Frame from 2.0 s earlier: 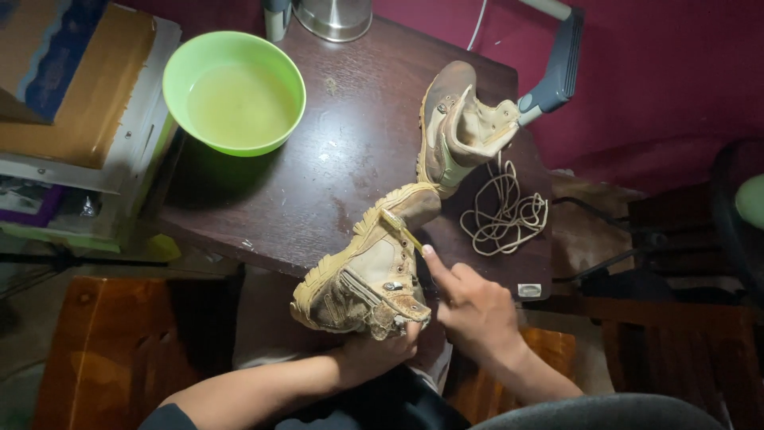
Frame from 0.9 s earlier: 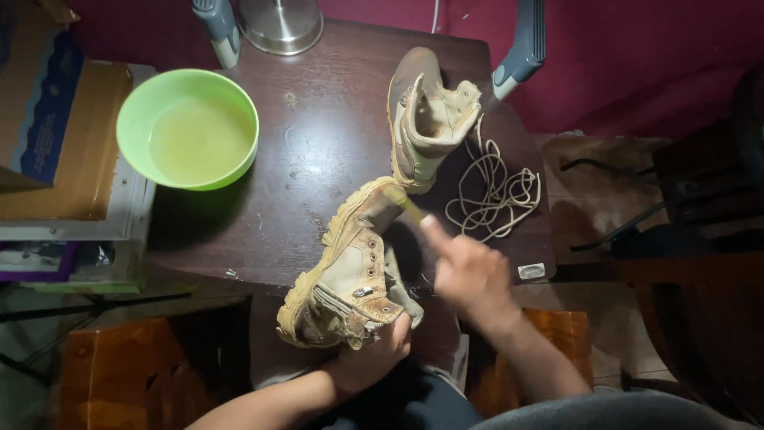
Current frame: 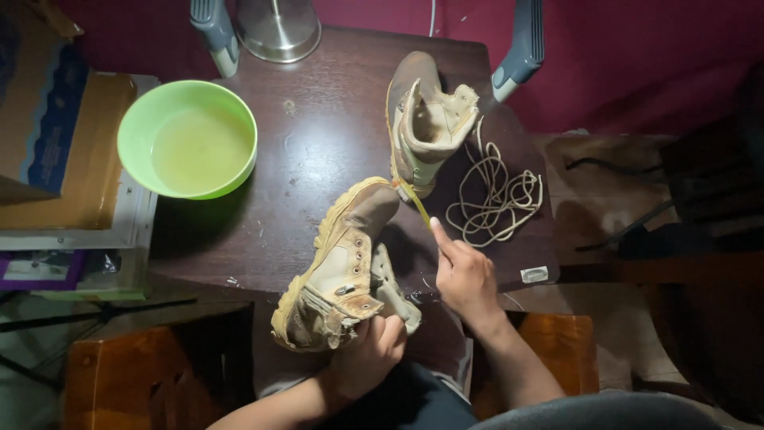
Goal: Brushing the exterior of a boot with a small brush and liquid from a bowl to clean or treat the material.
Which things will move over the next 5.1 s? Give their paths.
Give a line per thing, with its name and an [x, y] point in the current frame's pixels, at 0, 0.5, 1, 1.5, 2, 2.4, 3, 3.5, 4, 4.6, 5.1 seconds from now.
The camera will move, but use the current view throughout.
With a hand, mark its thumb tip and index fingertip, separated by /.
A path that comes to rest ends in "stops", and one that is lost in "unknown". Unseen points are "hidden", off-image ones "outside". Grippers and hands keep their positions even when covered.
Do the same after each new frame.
yellow toothbrush: [418, 204] [387, 217] [414, 192] [234, 135] [228, 139] [238, 141] [235, 133] [235, 135] [229, 136] [242, 142] [235, 141]
left hand: [397, 330]/[390, 343] [385, 329]/[388, 341] [399, 327]/[391, 341] [408, 319]/[406, 328] [388, 301]/[410, 298] [370, 297]/[366, 290] [380, 308]/[378, 295] [384, 300]/[380, 287] [389, 311]/[387, 296] [402, 318]/[395, 333] [392, 320]/[395, 330]
right hand: [446, 253]/[433, 219] [417, 269]/[399, 227] [438, 248]/[416, 204] [282, 133]/[273, 136] [266, 130]/[270, 141] [277, 128]/[276, 137] [276, 131]/[277, 138] [277, 132]/[278, 142] [264, 126]/[247, 129] [271, 141]/[254, 132] [272, 150]/[254, 138]

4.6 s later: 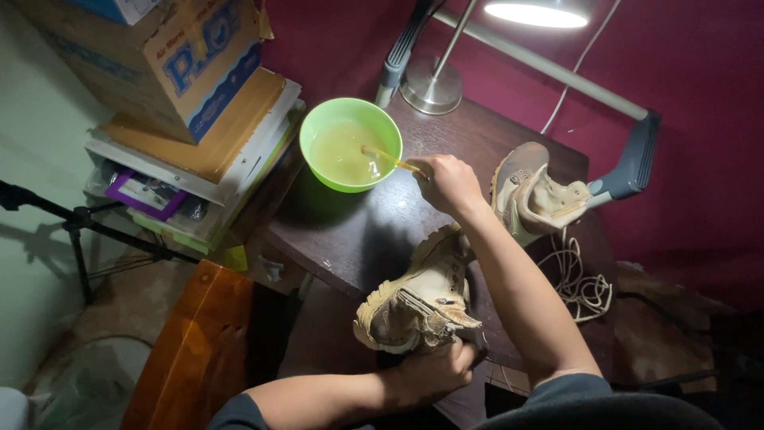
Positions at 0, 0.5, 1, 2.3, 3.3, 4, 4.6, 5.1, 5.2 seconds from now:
tan lace-up boot: [420, 295] [419, 299] [428, 296] [435, 283] [452, 274] [443, 255] [436, 252] stops
yellow toothbrush: [393, 160] [390, 158] [486, 204] [504, 244] [460, 257] [449, 249] [472, 231] [460, 235] [483, 231]
left hand: [462, 360]/[450, 373] [455, 358]/[453, 369] [463, 364]/[453, 374] [464, 357]/[460, 367] [477, 342]/[467, 359] [457, 304]/[439, 323] [452, 302]/[431, 315] stops
right hand: [416, 168]/[405, 156] [414, 175]/[404, 161] [504, 243]/[492, 216] [520, 299]/[513, 264] [491, 307]/[483, 273] [489, 287]/[472, 259] [503, 281]/[486, 246] [488, 286]/[478, 251] [490, 278]/[488, 249]

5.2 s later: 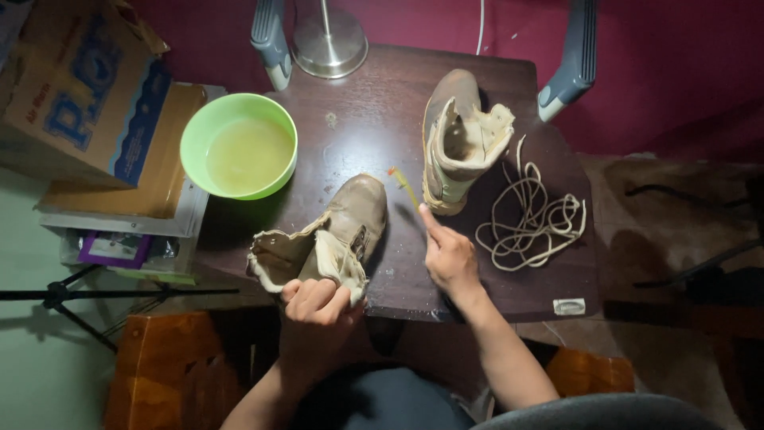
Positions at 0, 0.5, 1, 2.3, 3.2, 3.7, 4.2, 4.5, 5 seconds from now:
tan lace-up boot: [330, 239] [339, 234] [322, 243] [327, 250] [332, 254] stops
yellow toothbrush: [408, 191] [403, 206] [377, 214] [386, 245] [394, 234] [391, 247] [416, 246] [415, 257] [383, 235]
left hand: [357, 289]/[339, 316] [356, 278]/[339, 314] [363, 289]/[333, 318] [350, 303]/[327, 289] [324, 293]/[326, 299] [322, 296]/[322, 308] [319, 298]/[319, 311] [321, 297]/[320, 313] [339, 306]/[326, 310]
right hand: [431, 238]/[419, 209] [422, 257]/[413, 224] [444, 234]/[402, 217] [453, 247]/[405, 237] [453, 251]/[412, 238] [463, 277]/[417, 251] [475, 275]/[437, 247] [474, 297]/[433, 262] [439, 282]/[409, 246]

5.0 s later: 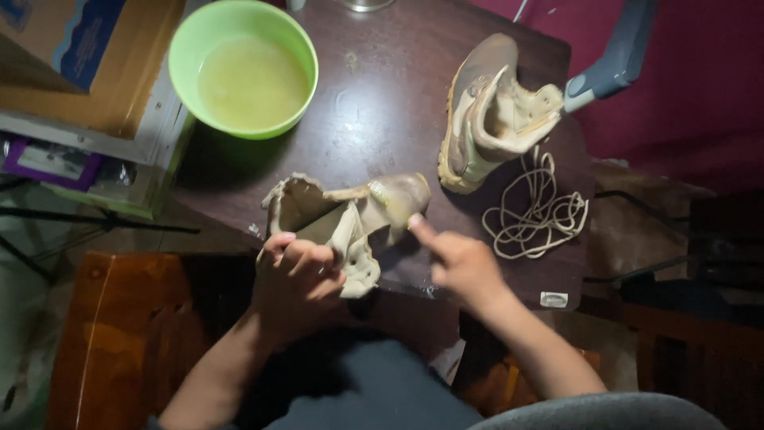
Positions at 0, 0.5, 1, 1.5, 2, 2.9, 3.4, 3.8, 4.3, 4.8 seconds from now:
tan lace-up boot: [344, 223] [341, 233] [348, 227] [352, 225] [350, 198] [337, 218] [329, 218] [331, 215] [337, 212] [344, 217]
yellow toothbrush: [393, 207] [411, 189] [408, 249] [414, 230] [367, 259] [415, 197] [408, 212] [418, 186] [416, 196] [412, 219]
left hand: [348, 279]/[331, 281] [338, 282]/[330, 287] [372, 311]/[334, 285] [371, 298]/[338, 284] [339, 240]/[310, 261] [304, 218]/[292, 211] [300, 221]/[287, 237] [306, 225]/[285, 246] [321, 235]/[305, 249] [334, 249]/[320, 263]
right hand: [442, 265]/[420, 223] [442, 249]/[417, 207] [443, 302]/[430, 267] [426, 285]/[424, 258] [395, 306]/[387, 279] [450, 253]/[431, 217] [445, 267]/[429, 230] [442, 242]/[428, 207] [442, 260]/[430, 224] [447, 276]/[428, 237]

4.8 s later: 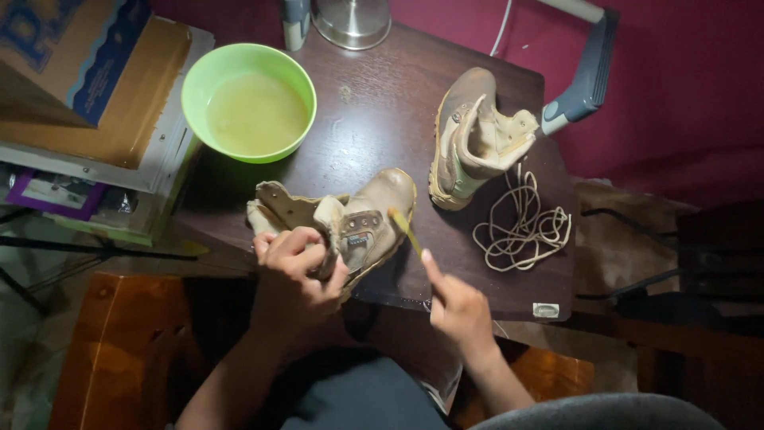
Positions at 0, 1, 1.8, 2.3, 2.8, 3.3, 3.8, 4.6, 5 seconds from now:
tan lace-up boot: [346, 229] [358, 244] [359, 240] [347, 234] [339, 235] [348, 235] [348, 232] [351, 231] [346, 225]
yellow toothbrush: [408, 233] [417, 207] [403, 224] [425, 201] [392, 252] [402, 233] [387, 214] [427, 246] [390, 245]
left hand: [337, 259]/[324, 273] [373, 299]/[370, 304] [370, 294]/[371, 301] [342, 253]/[326, 214] [319, 246]/[303, 202] [329, 250]/[321, 206] [331, 247]/[321, 205] [325, 245]/[316, 205] [314, 240]/[299, 207]
right hand: [444, 286]/[424, 249] [447, 261]/[424, 224] [450, 271]/[428, 232] [456, 264]/[436, 229] [445, 283]/[423, 257] [445, 277]/[422, 248] [423, 276]/[406, 237] [460, 321]/[443, 272] [446, 308]/[417, 260]

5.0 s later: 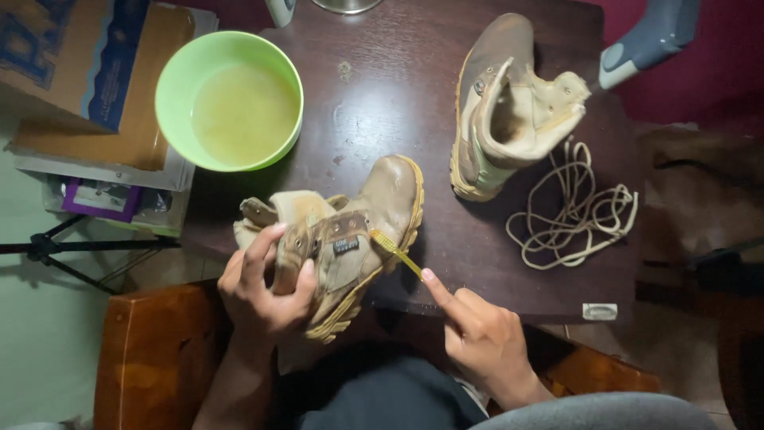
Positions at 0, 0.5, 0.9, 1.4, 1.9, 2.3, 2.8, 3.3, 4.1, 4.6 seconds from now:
tan lace-up boot: [338, 242] [334, 232] [336, 239] [332, 255] [321, 258] [307, 261] [326, 268] [339, 268] [352, 280] [364, 280]
yellow toothbrush: [399, 253] [392, 244] [406, 248] [421, 224] [419, 183] [418, 179] [417, 195] [412, 191] [408, 193] [418, 203]
left hand: [304, 262]/[279, 230] [303, 263]/[275, 235] [308, 262]/[283, 230] [301, 261]/[274, 222] [298, 264]/[273, 225] [306, 286]/[294, 249] [366, 309]/[373, 283] [363, 319]/[370, 311] [389, 331]/[398, 331] [412, 338]/[421, 334]
right hand: [466, 324]/[429, 272] [465, 301]/[425, 250] [470, 309]/[437, 255] [470, 269]/[443, 242] [466, 228]/[441, 203] [453, 229]/[437, 196] [474, 261]/[441, 211] [457, 259]/[427, 211] [456, 264]/[437, 208] [465, 280]/[441, 224]

